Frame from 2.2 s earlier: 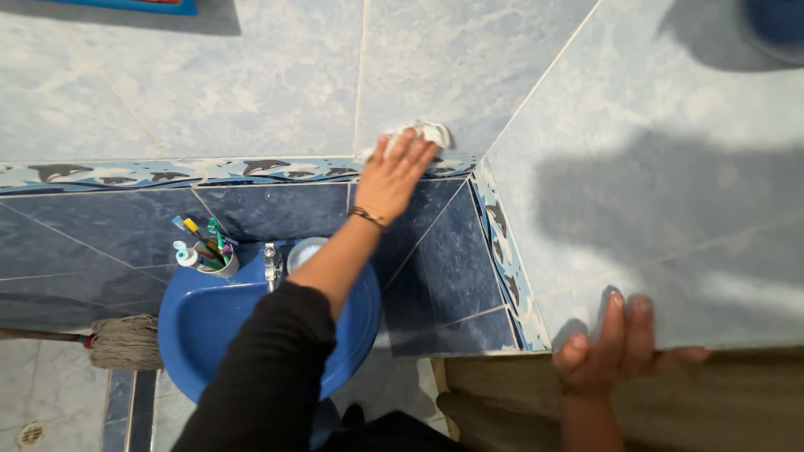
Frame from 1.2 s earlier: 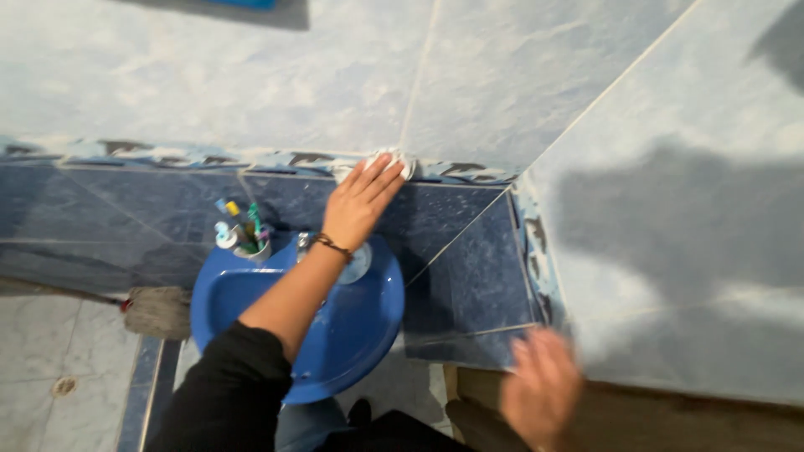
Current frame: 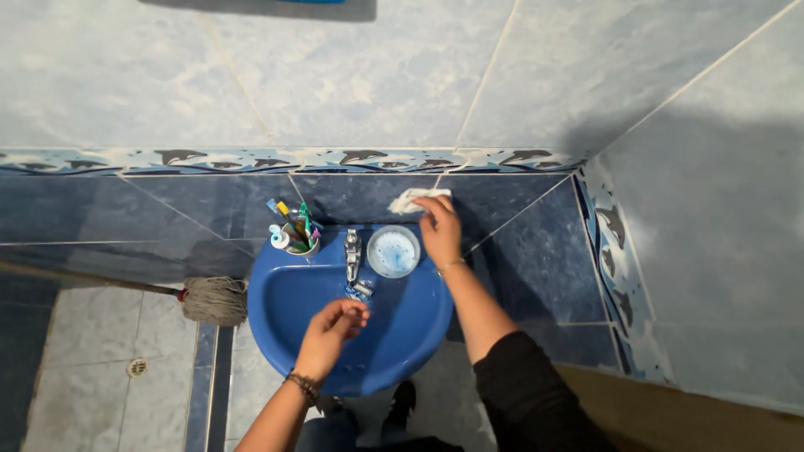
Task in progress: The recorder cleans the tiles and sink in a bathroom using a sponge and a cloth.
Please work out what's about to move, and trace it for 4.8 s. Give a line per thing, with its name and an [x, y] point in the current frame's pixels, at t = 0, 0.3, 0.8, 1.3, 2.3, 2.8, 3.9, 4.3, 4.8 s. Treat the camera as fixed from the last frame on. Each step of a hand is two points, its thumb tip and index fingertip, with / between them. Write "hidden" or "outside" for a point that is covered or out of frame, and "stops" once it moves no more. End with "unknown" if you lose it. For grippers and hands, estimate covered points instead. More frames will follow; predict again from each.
white cleaning cloth: [416, 200] [499, 196] [419, 204] [522, 193] [482, 160] [349, 162] [130, 177] [146, 191] [23, 184]
left hand: [352, 313]/[363, 310] [346, 314]/[358, 312] [375, 300]/[383, 301] [384, 298]/[391, 299] [369, 305]/[379, 304] [350, 307]/[361, 303] [275, 309]/[288, 305] [228, 322]/[241, 314] [204, 330]/[206, 320]
right hand: [425, 216]/[416, 200] [497, 202]/[501, 195] [430, 203]/[429, 202] [497, 205]/[534, 191] [474, 176]/[502, 152] [377, 182]/[368, 150] [193, 191]/[142, 171] [192, 212]/[147, 190] [78, 205]/[16, 179]

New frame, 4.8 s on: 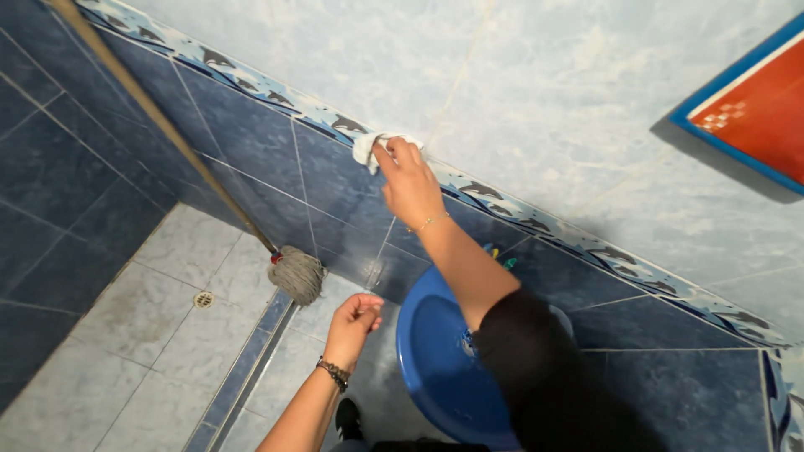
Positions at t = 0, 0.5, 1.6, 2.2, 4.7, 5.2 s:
white cleaning cloth: [376, 148] [509, 183] [525, 12] outside outside outside
left hand: [376, 311]/[381, 303] [362, 306]/[367, 304] [347, 286]/[355, 286] [276, 210]/[286, 211] unknown
right hand: [392, 180]/[377, 144] [514, 200]/[511, 176] [517, 62]/outside [515, 39]/outside outside outside

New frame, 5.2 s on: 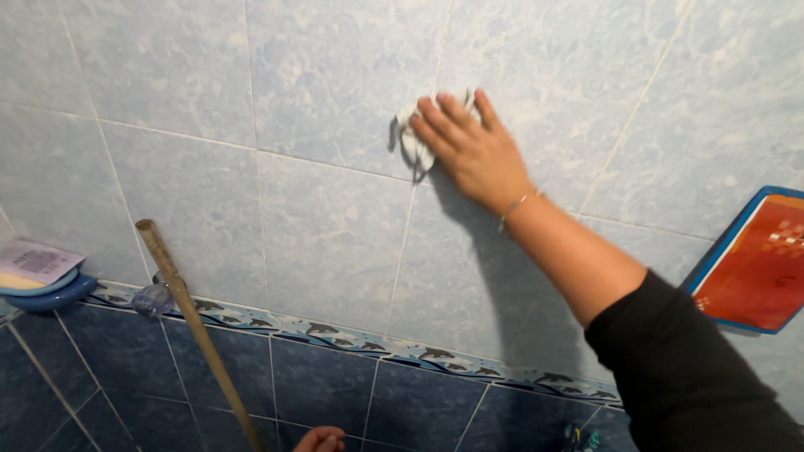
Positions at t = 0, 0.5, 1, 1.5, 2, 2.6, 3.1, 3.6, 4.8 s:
white cleaning cloth: [427, 131] [418, 148] [339, 196] [328, 357] [390, 219] [365, 333] [370, 326] [319, 326] [580, 396]
right hand: [440, 146]/[415, 115] [423, 177]/[408, 131] [347, 224]/[321, 189] [349, 357]/[319, 347] [407, 227]/[381, 208] [385, 340]/[358, 332] [393, 331]/[365, 317] [339, 331]/[312, 319] [599, 410]/[596, 402]

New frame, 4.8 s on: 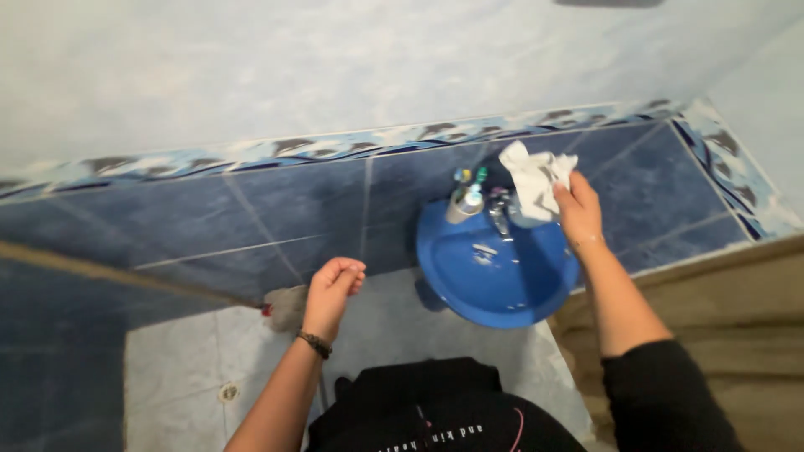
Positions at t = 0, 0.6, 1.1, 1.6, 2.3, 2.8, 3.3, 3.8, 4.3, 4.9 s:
white cleaning cloth: [536, 177] [542, 195] [529, 217] [535, 201] [528, 215] [558, 203] [552, 208] [545, 194] [545, 187] [545, 203]
left hand: [353, 267]/[362, 268] [435, 272]/[442, 278] [440, 271]/[447, 277] [457, 268]/[462, 274] [451, 284]/[457, 289] [543, 219]/[542, 211] [531, 251]/[533, 246] [490, 267]/[496, 268] [485, 272]/[491, 273] [480, 268]/[486, 274]
right hand: [557, 186]/[554, 178] [549, 205]/[553, 197] [522, 225]/[522, 217] [546, 203]/[549, 197] [536, 217]/[539, 207] [571, 205]/[564, 188] [552, 194]/[548, 185] [537, 201]/[533, 182] [532, 187]/[537, 186] [546, 173]/[541, 194]

